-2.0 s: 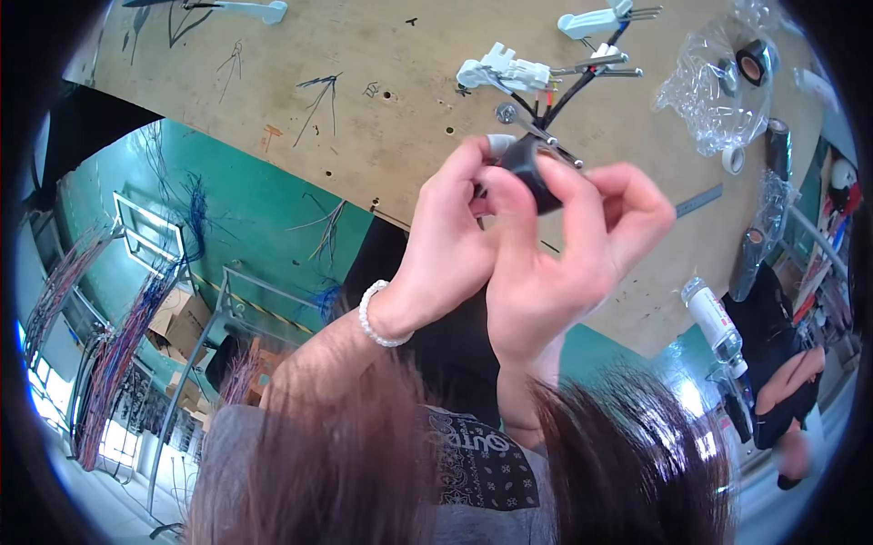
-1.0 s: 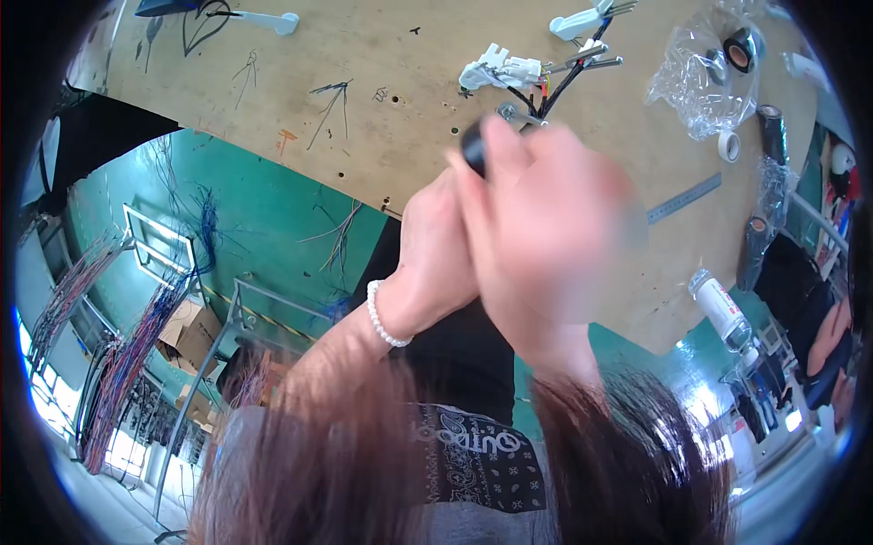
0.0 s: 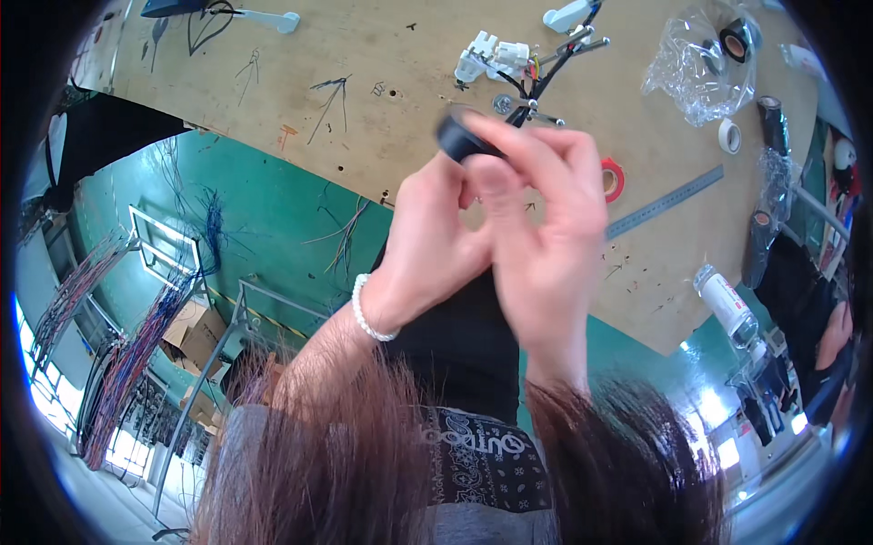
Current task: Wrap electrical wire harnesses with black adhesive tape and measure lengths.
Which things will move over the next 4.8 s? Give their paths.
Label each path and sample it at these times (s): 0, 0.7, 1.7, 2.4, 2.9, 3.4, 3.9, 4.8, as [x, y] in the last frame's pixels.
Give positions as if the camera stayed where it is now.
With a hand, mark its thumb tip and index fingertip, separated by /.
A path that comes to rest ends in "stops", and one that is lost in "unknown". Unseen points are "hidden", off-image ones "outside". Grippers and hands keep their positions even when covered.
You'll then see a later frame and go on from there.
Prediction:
black tape roll: [467, 138] [494, 186] [449, 144] [461, 177] [437, 127] [446, 140] [452, 141] [455, 143]
black-sleeved wire harness: [520, 117] [507, 138] [503, 138] [486, 134] [488, 139] [438, 168] [487, 146] [490, 176]
left hand: [505, 182]/[493, 179] [492, 191]/[483, 184] [464, 156]/[461, 205] [423, 185]/[424, 164] [443, 137]/[437, 187] [454, 182]/[438, 185] [432, 165]/[454, 203] [312, 366]/[315, 364]
right hand: [494, 173]/[494, 140] [482, 197]/[491, 172] [529, 148]/[508, 134] [481, 167]/[469, 186] [525, 165]/[514, 148] [470, 174]/[466, 148] [396, 255]/[399, 241] [448, 229]/[429, 197]

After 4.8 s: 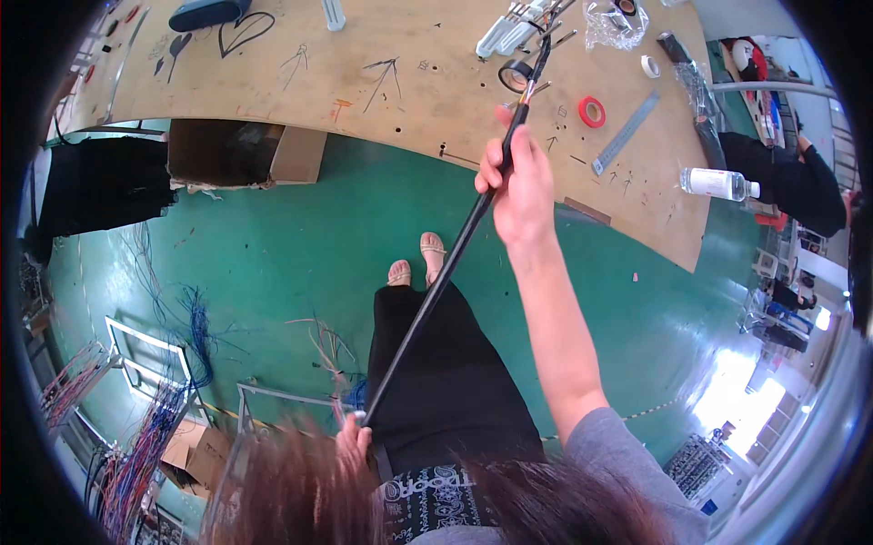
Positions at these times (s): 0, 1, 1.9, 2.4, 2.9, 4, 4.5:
black tape roll: [516, 76] [516, 76] [516, 76] [531, 120] [479, 81] [482, 65] [514, 90]
black-sleeved wire harness: [518, 120] [508, 101] [515, 78] [503, 92] [505, 91] [513, 75] [525, 75]
left hand: [358, 429]/[360, 426] [346, 343]/[346, 337] [494, 84]/[500, 113] [485, 95]/[473, 112] [495, 97]/[499, 122] [501, 79]/[500, 105] [499, 103]/[481, 119]
right hand: [521, 130]/[494, 119] [525, 100]/[501, 109] [485, 126]/[472, 121] [517, 121]/[527, 112] [558, 76]/[532, 73] [503, 122]/[499, 107] [519, 86]/[528, 78]

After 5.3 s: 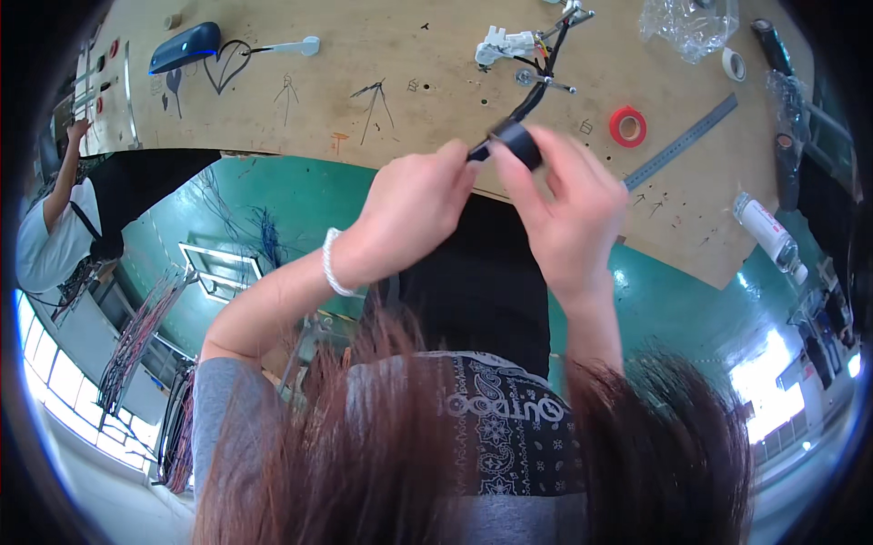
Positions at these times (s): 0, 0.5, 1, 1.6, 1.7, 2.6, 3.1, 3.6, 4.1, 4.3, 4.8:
black tape roll: [516, 144] [474, 119] [537, 164] [474, 109] [465, 108] [479, 97] [524, 134] [489, 107] [537, 134] [553, 145] [579, 171]
black-sleeved wire harness: [521, 112] [495, 137] [493, 133] [492, 131] [491, 130] [492, 131] [493, 131] [505, 152] stops
left hand: [475, 163]/[457, 176] [471, 151]/[464, 181] [464, 149]/[450, 179] [465, 135]/[455, 167] [463, 135]/[455, 167] [473, 146]/[460, 183] [465, 150]/[461, 183] [493, 182]/[488, 202] [499, 182]/[492, 198] [503, 180]/[498, 201] [479, 189]/[465, 136]
right hand: [497, 158]/[520, 145] [490, 186]/[509, 157] [520, 169]/[528, 154] [459, 161]/[484, 119] [456, 149]/[479, 114] [533, 137]/[542, 117] [510, 154]/[495, 122] [489, 124]/[481, 90] [529, 145]/[506, 133] [535, 147]/[524, 141] [567, 157]/[579, 144]

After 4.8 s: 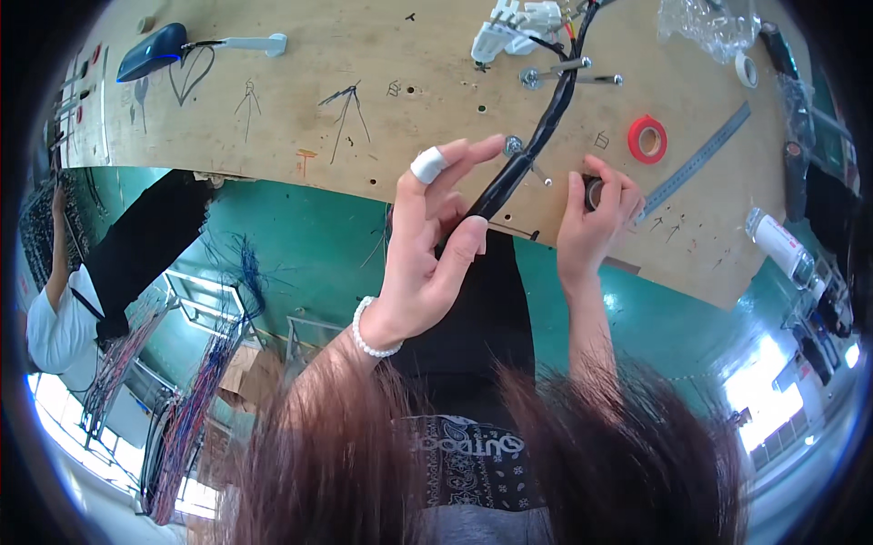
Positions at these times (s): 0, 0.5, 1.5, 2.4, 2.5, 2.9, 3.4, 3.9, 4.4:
red tape roll: [648, 139] [648, 139] [530, 221] [547, 237] [546, 241] [422, 182] [472, 184] [432, 176] [474, 188]
black-sleeved wire harness: [516, 169] [514, 171] [519, 176] [524, 173] [524, 173] [560, 103] [525, 171] [487, 233] [520, 169]
left hand: [479, 219]/[461, 147] [477, 225]/[478, 162] [488, 226]/[470, 163] [503, 217]/[513, 207] [505, 216]/[512, 207] [510, 222]/[507, 219] [488, 194]/[517, 243] [519, 219]/[500, 238] [483, 183]/[505, 247]
right hand: [579, 177]/[592, 161] [642, 187]/[667, 173] [535, 237]/[502, 179] [566, 256]/[555, 231] [564, 262]/[561, 233] [427, 200]/[446, 178] [511, 208]/[500, 189] [444, 170]/[484, 152] [523, 207]/[459, 160]

